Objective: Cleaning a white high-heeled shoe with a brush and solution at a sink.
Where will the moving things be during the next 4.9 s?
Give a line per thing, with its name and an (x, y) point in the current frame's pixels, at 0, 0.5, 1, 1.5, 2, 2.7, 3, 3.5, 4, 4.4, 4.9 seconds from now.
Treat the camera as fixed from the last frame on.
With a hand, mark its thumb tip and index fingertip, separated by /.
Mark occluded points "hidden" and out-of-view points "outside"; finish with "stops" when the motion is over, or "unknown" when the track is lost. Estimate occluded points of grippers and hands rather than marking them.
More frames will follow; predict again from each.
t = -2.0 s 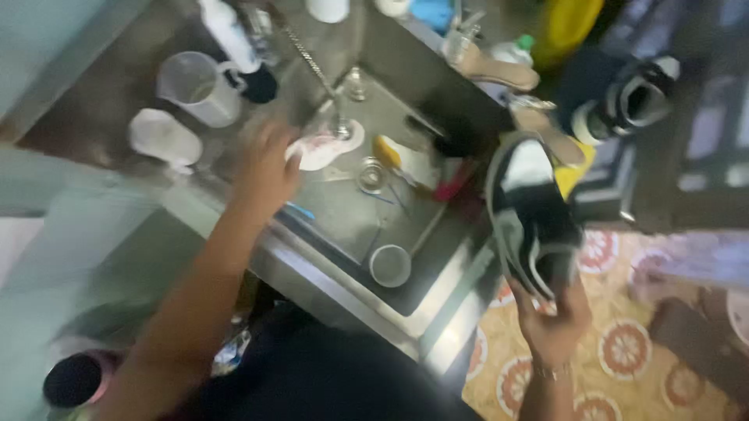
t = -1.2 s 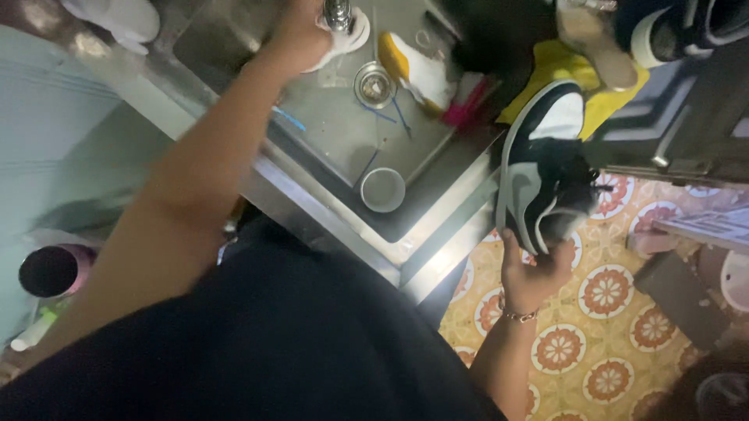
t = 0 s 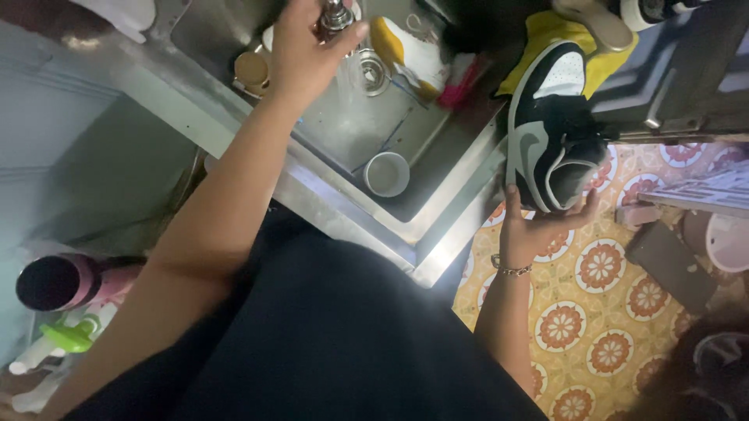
flexible chrome faucet: (337, 14) (327, 15) (317, 6) (326, 6) (332, 13) (329, 20) (328, 20) outside stops
small white plastic cup: (386, 174) (382, 171) (353, 130) (347, 88) (348, 81) (346, 81) (345, 78) (343, 134) stops
left hand: (362, 29)/(345, 18) (345, 31)/(334, 6) (329, 28)/outside (329, 31)/outside (332, 31)/outside (310, 13)/outside (314, 21)/(317, 3) outside outside (258, 108)/(244, 112) (262, 114)/(248, 116)
right hand: (511, 187)/(595, 191) (401, 176)/(406, 154) (375, 139)/(380, 134) (360, 99)/(356, 100) (360, 96)/(354, 96) (359, 95)/(354, 94) (360, 93)/(354, 90) (363, 137)/(362, 122) (370, 128)/(375, 101) outside outside

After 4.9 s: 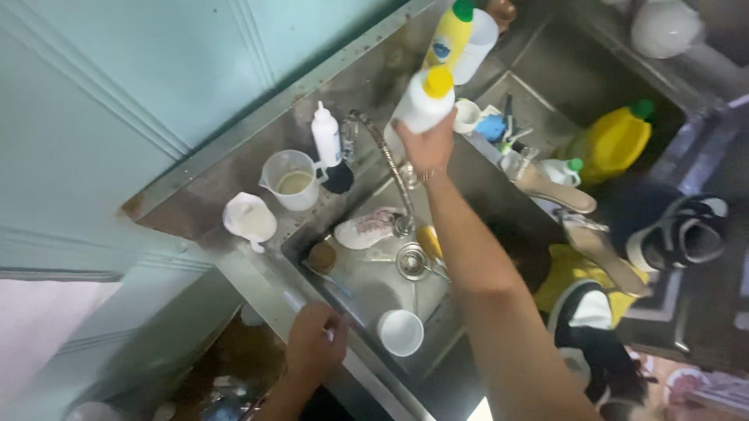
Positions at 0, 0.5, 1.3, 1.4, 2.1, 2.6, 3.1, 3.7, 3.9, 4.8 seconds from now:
large white solution bottle: (419, 111) (503, 414) outside outside outside outside outside stops
yellow bottle cap: (438, 81) outside outside outside outside outside outside outside outside (430, 381)
left hand: (349, 321)/(338, 323) (416, 383)/(422, 375) outside outside outside outside outside outside outside (417, 355)/(422, 343)
right hand: (399, 124)/(443, 93) (470, 420)/(497, 377) outside outside outside outside outside outside outside outside

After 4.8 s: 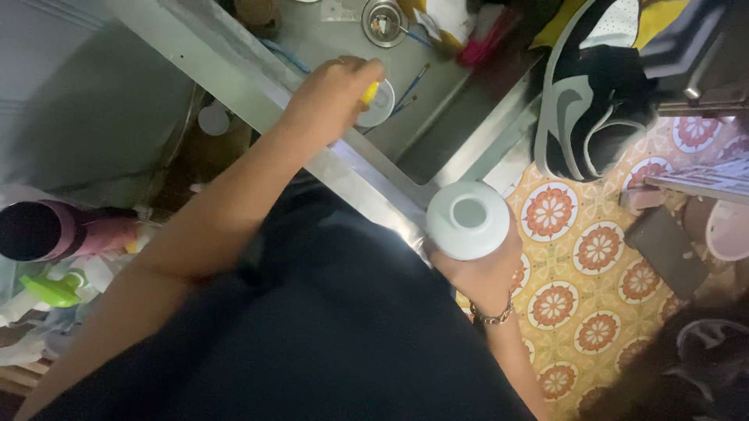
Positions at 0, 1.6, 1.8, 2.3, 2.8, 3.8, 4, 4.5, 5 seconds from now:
large white solution bottle: (468, 221) (381, 204) (400, 63) hidden hidden hidden hidden hidden hidden
yellow bottle cap: (370, 92) (399, 207) (443, 16) hidden hidden hidden hidden hidden hidden
high-heeled sandal with rhinestone bow: hidden outside outside outside outside outside outside (277, 14) (303, 13)
left hand: (366, 103)/(371, 81) (262, 23)/outside outside (230, 21)/(212, 11) (238, 33)/(225, 22) (249, 47)/(239, 43) (240, 43)/(232, 44) (308, 71)/(310, 57) (318, 86)/(309, 62)
right hand: (429, 239)/(470, 194) (358, 230)/(372, 150) (374, 91)/(412, 28) unknown

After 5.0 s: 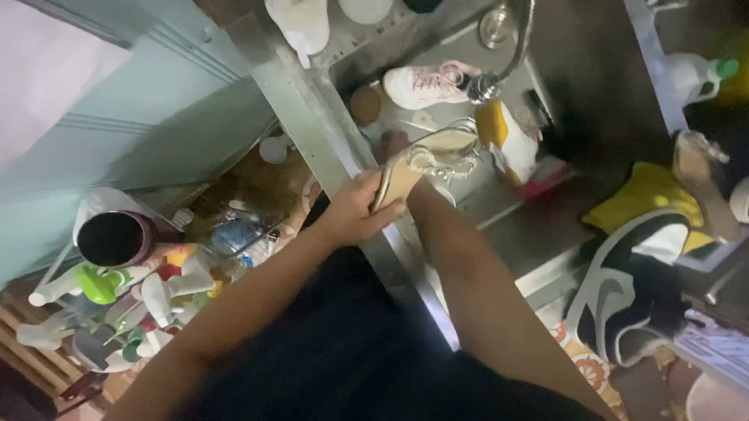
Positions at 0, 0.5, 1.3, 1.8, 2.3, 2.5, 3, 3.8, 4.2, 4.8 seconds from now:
high-heeled sandal with rhinestone bow: (419, 164) (403, 149) (387, 171) (398, 219) (427, 281) (428, 299) (450, 313) (400, 244) (357, 268) (356, 275)
blue and white toothbrush: hidden hidden hidden hidden hidden hidden hidden (452, 198) outside (345, 12)
left hand: (403, 205)/(400, 179) (390, 193)/(384, 160) (352, 177)/(383, 161) (373, 218)/(398, 205) (395, 273)/(424, 243) (383, 280)/(432, 268) (422, 351)/(444, 258) (386, 251)/(398, 219) (367, 300)/(357, 232) (354, 302)/(349, 269)
right hand: (384, 147)/(388, 140) (450, 181)/(453, 173) (437, 202)/(439, 202) (429, 199)/(433, 192) (425, 207)/(436, 198) (422, 208)/(432, 203) (438, 219)/(448, 218) (475, 219)/(486, 200) outside (383, 30)/(391, 24)

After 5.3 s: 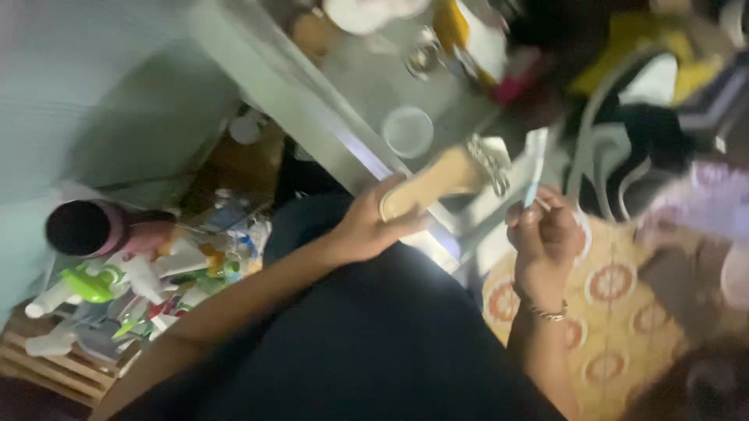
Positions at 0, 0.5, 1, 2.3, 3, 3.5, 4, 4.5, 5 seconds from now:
high-heeled sandal with rhinestone bow: (442, 178) (483, 205) (475, 199) stops
blue and white toothbrush: (534, 175) (483, 229) (450, 238) (479, 219) (468, 223) (472, 230) (469, 234) (445, 244) (467, 227)
left hand: (426, 223)/(423, 199) (471, 237)/(465, 218) (451, 220)/(447, 211) (448, 221)/(444, 212) (445, 221)/(442, 214) (449, 224)/(446, 215) (449, 223)/(447, 212) (454, 222)/(449, 213) (445, 220)/(440, 211)
right hand: (526, 209)/(527, 193) (487, 257)/(488, 249) (466, 259)/(468, 248) (474, 245)/(477, 229) (476, 247)/(481, 232) (470, 258)/(471, 248) (470, 259)/(467, 255) (467, 262)/(466, 258) (472, 253)/(471, 249)

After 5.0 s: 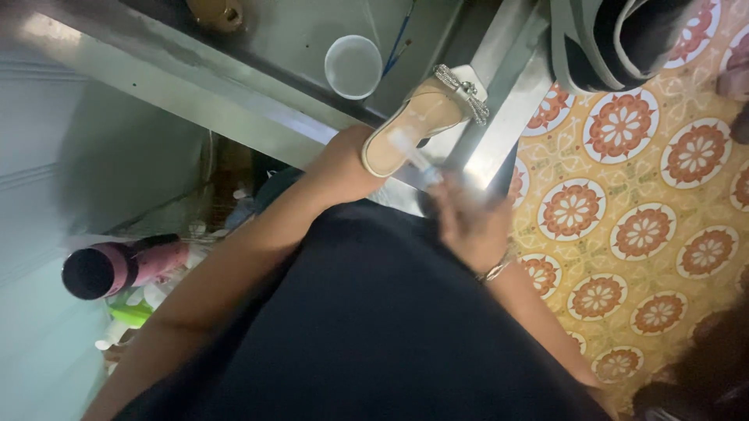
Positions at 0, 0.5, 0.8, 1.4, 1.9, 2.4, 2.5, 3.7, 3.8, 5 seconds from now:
blue and white toothbrush: (419, 161) (429, 165) (415, 177) (411, 175) (445, 135) (438, 142) (445, 136) (435, 137) (440, 132) (442, 145)
right hand: (434, 190)/(434, 185) (437, 191)/(440, 179) (433, 200)/(435, 182) (433, 191)/(436, 179) (441, 187)/(454, 153) (440, 195)/(458, 164) (441, 189)/(456, 162) (430, 182)/(450, 161) (434, 175)/(454, 152) (444, 193)/(455, 176)

